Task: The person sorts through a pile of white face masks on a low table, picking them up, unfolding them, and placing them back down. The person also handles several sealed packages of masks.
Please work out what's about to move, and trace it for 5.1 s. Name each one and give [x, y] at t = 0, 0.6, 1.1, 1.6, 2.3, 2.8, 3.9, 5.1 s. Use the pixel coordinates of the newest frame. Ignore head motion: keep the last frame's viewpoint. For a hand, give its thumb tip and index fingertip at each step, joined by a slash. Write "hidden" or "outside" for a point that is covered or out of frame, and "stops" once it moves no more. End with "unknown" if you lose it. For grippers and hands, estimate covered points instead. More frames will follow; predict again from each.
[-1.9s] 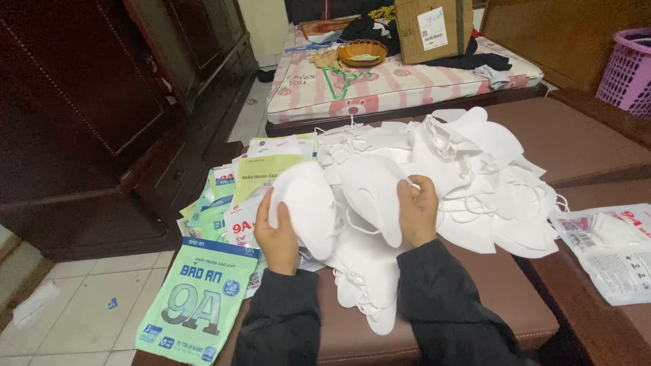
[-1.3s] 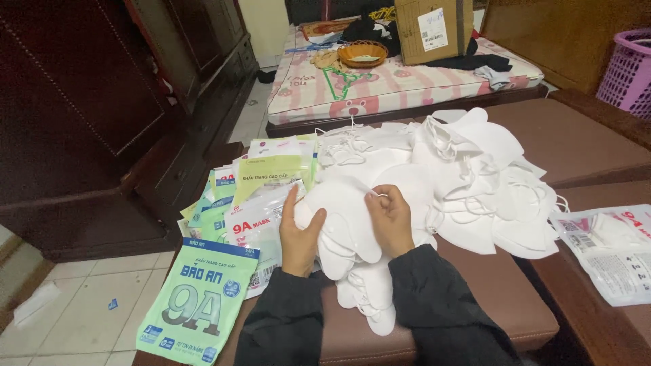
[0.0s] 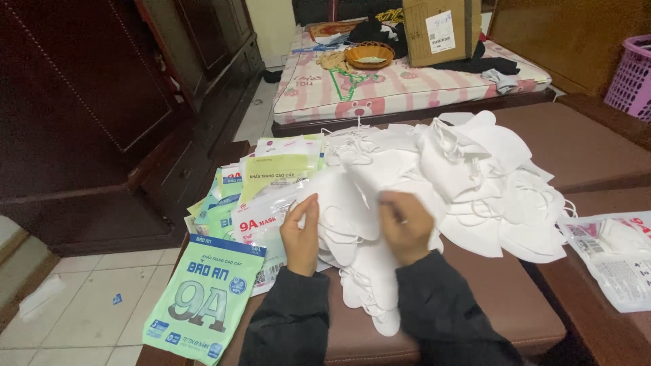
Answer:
stack of white face masks: [332, 219] [318, 205] [322, 208] [331, 212] [318, 208] [320, 211] [354, 198] [322, 188]
white face mask: hidden [400, 204] [396, 208] [380, 207] hidden hidden hidden hidden
white face mask: hidden hidden hidden hidden hidden [384, 249] [441, 189] hidden
left hand: [315, 202]/[315, 196] [295, 206]/[277, 193] [294, 210]/[300, 196] [323, 210]/[323, 200] [289, 201]/[293, 199] [287, 201]/[289, 200] [330, 184]/[311, 198] [300, 183]/[283, 179]
right hand: [385, 199]/[381, 197] [393, 219]/[402, 215] [428, 188]/[430, 184] [405, 188]/[410, 186] [388, 203]/[392, 197] [387, 270]/[407, 229] [482, 188]/[484, 183] [383, 226]/[403, 210]

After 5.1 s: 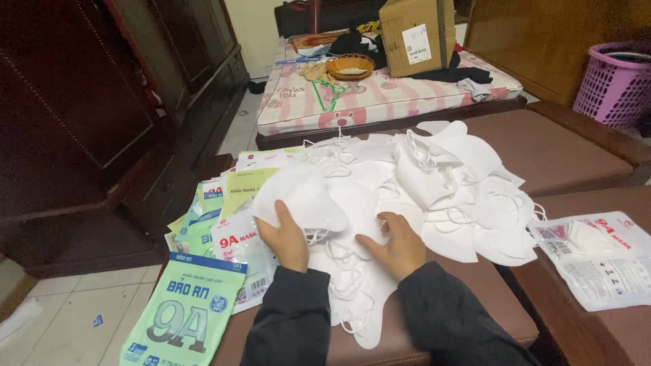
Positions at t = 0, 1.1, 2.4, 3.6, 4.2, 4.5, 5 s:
stack of white face masks: [300, 201] [285, 202] [298, 208] [311, 209] [326, 214] [327, 217] [310, 213]
white face mask: hidden [350, 213] [350, 213] [363, 209] [345, 207] [331, 217] hidden
left hand: [278, 198]/[262, 193] [266, 212]/[263, 201] [279, 211]/[279, 201] [296, 213]/[293, 201] [310, 203]/[313, 203] [312, 212]/[311, 206] [289, 214]/[287, 202]
right hand: [360, 236]/[380, 220] [348, 276]/[350, 253] [371, 247]/[370, 232] [378, 246]/[376, 231] [371, 247]/[364, 231] [357, 265]/[351, 245] [369, 250]/[374, 233]

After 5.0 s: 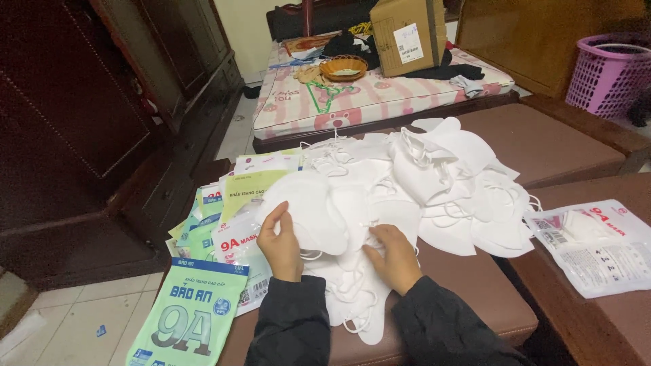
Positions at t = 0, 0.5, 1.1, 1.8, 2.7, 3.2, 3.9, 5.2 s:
white face mask: [392, 224] [382, 237] [390, 218] hidden hidden hidden hidden hidden
white face mask: hidden hidden hidden hidden [362, 199] [336, 208] hidden hidden
left hand: [286, 215]/[285, 204] [287, 214]/[286, 203] [296, 215]/[298, 205] [291, 215]/[267, 198] [289, 207]/[290, 202] [305, 209]/[307, 202] [277, 216]/[273, 206] [280, 208]/[273, 205]
right hand: [367, 248]/[371, 230] [388, 235]/[416, 207] [413, 215]/[419, 208] [363, 232]/[374, 217] [388, 201]/[392, 201] [336, 230]/[334, 225] [356, 223]/[378, 199] [352, 235]/[364, 212]

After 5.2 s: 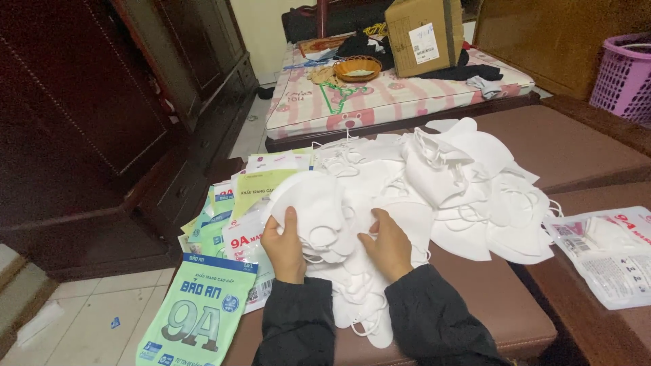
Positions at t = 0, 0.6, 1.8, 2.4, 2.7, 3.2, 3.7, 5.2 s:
stack of white face masks: [310, 216] [313, 217] [308, 213] [309, 214] [323, 224] [294, 212] [298, 214] [331, 222]
white face mask: hidden hidden hidden [375, 189] [348, 211] hidden hidden hidden
white face mask: hidden hidden hidden hidden hidden hidden [356, 212] [336, 214]
left hand: [291, 206]/[284, 202] [297, 215]/[295, 203] [278, 204]/[279, 203] [293, 213]/[263, 198] [307, 213]/[309, 202] [256, 214]/[263, 222] [263, 205]/[268, 213] [309, 220]/[313, 215]
right hand: [362, 235]/[375, 212] [386, 205]/[386, 203] [365, 229]/[372, 217] [396, 207]/[397, 206] [370, 211]/[370, 211] [353, 223]/[367, 208] [363, 219]/[370, 213] [419, 213]/[428, 209]

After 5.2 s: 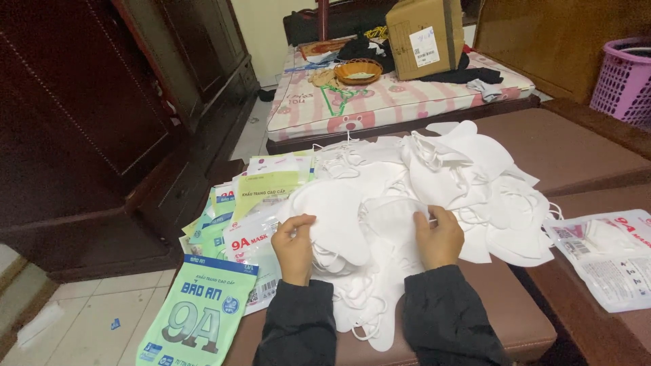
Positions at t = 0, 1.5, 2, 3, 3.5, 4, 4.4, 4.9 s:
stack of white face masks: [331, 224] [346, 228] [340, 227] [344, 226] [309, 211] [350, 224] [332, 218] [331, 218]
white face mask: [393, 224] [360, 228] hidden hidden hidden hidden hidden hidden
white face mask: hidden hidden [386, 215] [354, 224] hidden hidden hidden hidden
white face mask: hidden hidden hidden hidden [375, 220] [357, 219] hidden hidden
left hand: [309, 222]/[313, 216] [326, 211]/[330, 209] [314, 212]/[320, 211] [323, 212]/[327, 218] [281, 209]/[284, 208] [314, 219]/[324, 221] [308, 211]/[309, 209] [304, 211]/[304, 210]
right hand: [419, 215]/[428, 211] [388, 210]/[390, 202] [419, 207]/[421, 202] [381, 211]/[388, 208] [387, 220]/[394, 216] [379, 217]/[382, 216] [415, 210]/[427, 202] [409, 218]/[427, 201]

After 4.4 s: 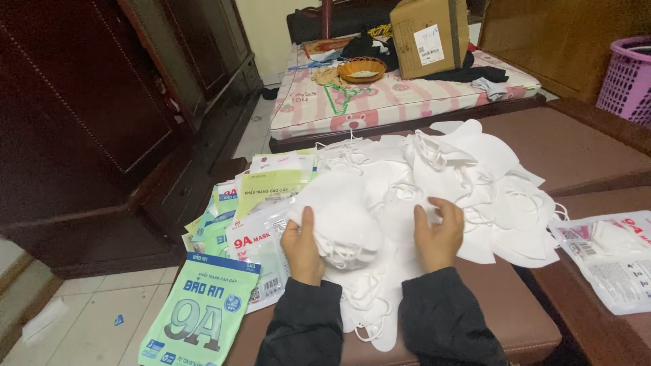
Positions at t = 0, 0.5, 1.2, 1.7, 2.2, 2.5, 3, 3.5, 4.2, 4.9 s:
stack of white face masks: [336, 217] [334, 216] [340, 218] [341, 215] [341, 217] [352, 224] [302, 212] [304, 211] [351, 227] [300, 212]
white face mask: [405, 222] [405, 219] [405, 212] [406, 202] [395, 214] [365, 218] hidden hidden hidden hidden
white face mask: hidden hidden hidden hidden hidden hidden hidden [392, 221] [357, 220] hidden
left hand: [311, 210]/[312, 207] [308, 209]/[307, 209] [320, 212]/[316, 209] [317, 215]/[315, 213] [326, 214]/[327, 216] [355, 220]/[347, 220] [265, 210]/[280, 199] [272, 204]/[283, 196] [340, 217]/[325, 211] [272, 211]/[269, 212]
right hand: [419, 209]/[430, 201] [413, 217]/[430, 201] [443, 214]/[429, 191] [443, 200]/[436, 216] [430, 207]/[438, 237] [398, 205]/[391, 221] [358, 244]/[372, 226] [370, 237]/[376, 234] [384, 219]/[384, 223] [350, 260]/[359, 230]

